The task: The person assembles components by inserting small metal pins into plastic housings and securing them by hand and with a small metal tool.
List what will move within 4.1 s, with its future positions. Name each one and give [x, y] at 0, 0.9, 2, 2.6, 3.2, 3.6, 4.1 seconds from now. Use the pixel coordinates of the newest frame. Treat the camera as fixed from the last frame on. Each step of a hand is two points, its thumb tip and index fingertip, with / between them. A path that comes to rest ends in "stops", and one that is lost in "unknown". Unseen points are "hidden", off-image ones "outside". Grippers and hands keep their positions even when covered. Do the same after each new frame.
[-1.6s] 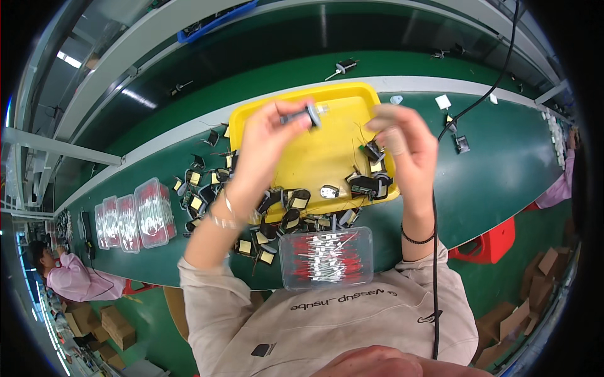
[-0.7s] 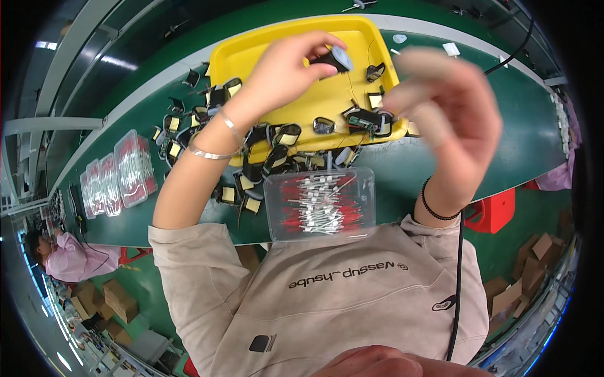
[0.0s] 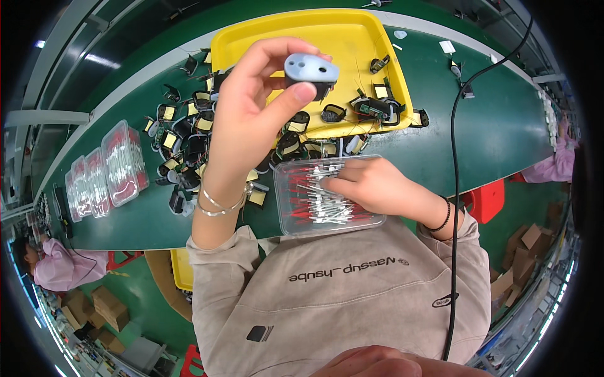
black housing with gray cap: [311, 74] [324, 140] [350, 108] [345, 103] stops
metal pin with white sleeve and red wire: hidden [380, 115] [423, 144] [408, 154] [410, 160] [412, 149] [409, 158]
left hand: [317, 86]/[310, 47] [333, 181]/[333, 133] [328, 128]/[342, 94] [324, 125]/[341, 90] [329, 130]/[343, 91] [328, 131]/[342, 92] [323, 126]/[340, 91]
right hand: [350, 187]/[331, 176] [357, 131]/[349, 83] [377, 149]/[401, 110] [369, 157]/[385, 119] [377, 159]/[385, 131] [371, 156]/[388, 119] [378, 158]/[381, 128]

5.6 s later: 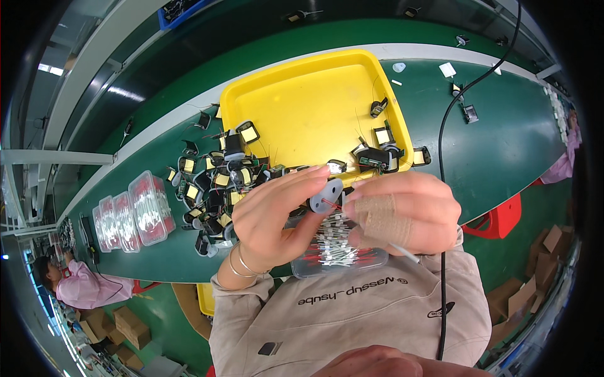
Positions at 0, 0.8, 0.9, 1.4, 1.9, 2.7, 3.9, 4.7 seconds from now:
black housing with gray cap: [323, 197] [313, 212] [302, 206] [310, 200] [310, 208] [302, 114] [287, 68] [287, 68]
black housing with gray cap: [378, 107] [378, 107] [378, 107] [378, 107] [378, 107] hidden [320, 164] [291, 148]
metal pin with white sleeve and red wire: [379, 236] [365, 216] [361, 195] [351, 195] [334, 208] [333, 100] hidden hidden
left hand: [318, 197]/[321, 172] [322, 213]/[311, 184] [328, 218]/[302, 196] [325, 211]/[302, 196] [322, 225]/[304, 208] [296, 107]/[294, 95] [326, 191]/[326, 152] [261, 158]/[256, 127]
right hand: [353, 232]/[357, 215] [351, 238]/[351, 189] [356, 236]/[360, 178] [352, 201]/[350, 173] [353, 211]/[339, 196] [358, 112]/[342, 100] [354, 174]/[342, 142] [337, 242]/[325, 218]

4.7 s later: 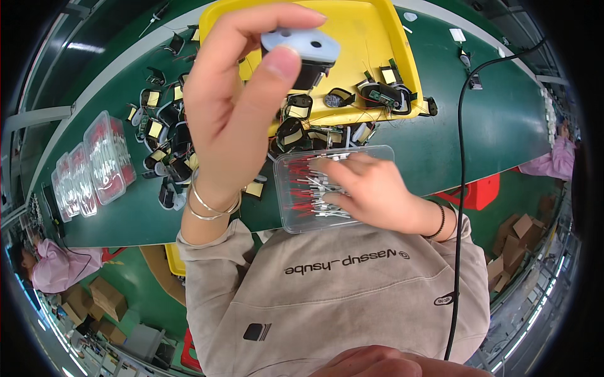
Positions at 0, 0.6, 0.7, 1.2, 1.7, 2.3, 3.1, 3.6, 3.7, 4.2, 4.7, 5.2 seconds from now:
black housing with gray cap: [302, 55] [261, 126] [276, 144] [310, 133] [325, 127] [350, 108] [342, 109] [347, 104] [347, 104] [349, 106] [351, 112] [346, 103]
metal pin with white sleeve and red wire: hidden [397, 122] [404, 92] [387, 79] [404, 74] [459, 86] [433, 155] [431, 150] [430, 151] [425, 162] [412, 146] [385, 135]
left hand: [265, 55]/[262, 16] [275, 160]/[264, 103] [286, 172]/[277, 123] [321, 176]/[324, 125] [340, 195]/[339, 129] [352, 120]/[350, 95] [335, 115]/[335, 95] [334, 106]/[341, 88] [332, 106]/[341, 90] [332, 109]/[343, 91] [327, 112]/[346, 90] [331, 114]/[345, 82]
right hand: [334, 189]/[323, 159] [407, 119]/[404, 83] [413, 95]/[414, 48] [408, 112]/[396, 37] [366, 99]/[362, 70] [398, 108]/[417, 74] [385, 163]/[408, 134] [378, 156]/[406, 125] [378, 155]/[403, 126] [373, 163]/[399, 138] [381, 153]/[382, 116] [379, 157]/[398, 75]

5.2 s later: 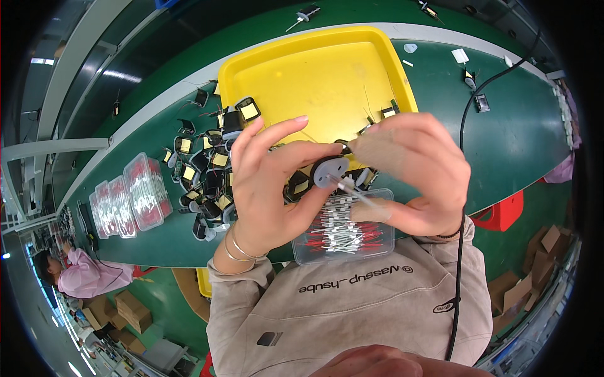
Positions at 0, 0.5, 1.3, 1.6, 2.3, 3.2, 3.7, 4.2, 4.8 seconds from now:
black housing with gray cap: [325, 172] [319, 181] [318, 191] [320, 193] [321, 131] [292, 3] hidden hidden hidden
black housing with gray cap: [390, 111] [390, 111] [390, 111] [390, 111] hidden [386, 110] [271, 88] [282, 168] [272, 186]
metal pin with white sleeve and red wire: [359, 195] [355, 171] [344, 193] [346, 196] [363, 120] [309, 3] hidden hidden hidden
left hand: [325, 173]/[331, 148] [325, 181]/[319, 159] [329, 203]/[298, 193] [330, 201]/[304, 186] [326, 129]/[315, 117] [380, 118]/[380, 108] [275, 93]/[263, 62] [304, 161]/[291, 141] [293, 232]/[285, 158]
right hand: [359, 211]/[365, 145] [364, 179]/[362, 152] [374, 207]/[358, 179] [362, 211]/[349, 188] [373, 111]/[352, 112] [483, 79]/[482, 29] [362, 216]/[346, 195] [328, 231]/[308, 219] [385, 174]/[386, 126]

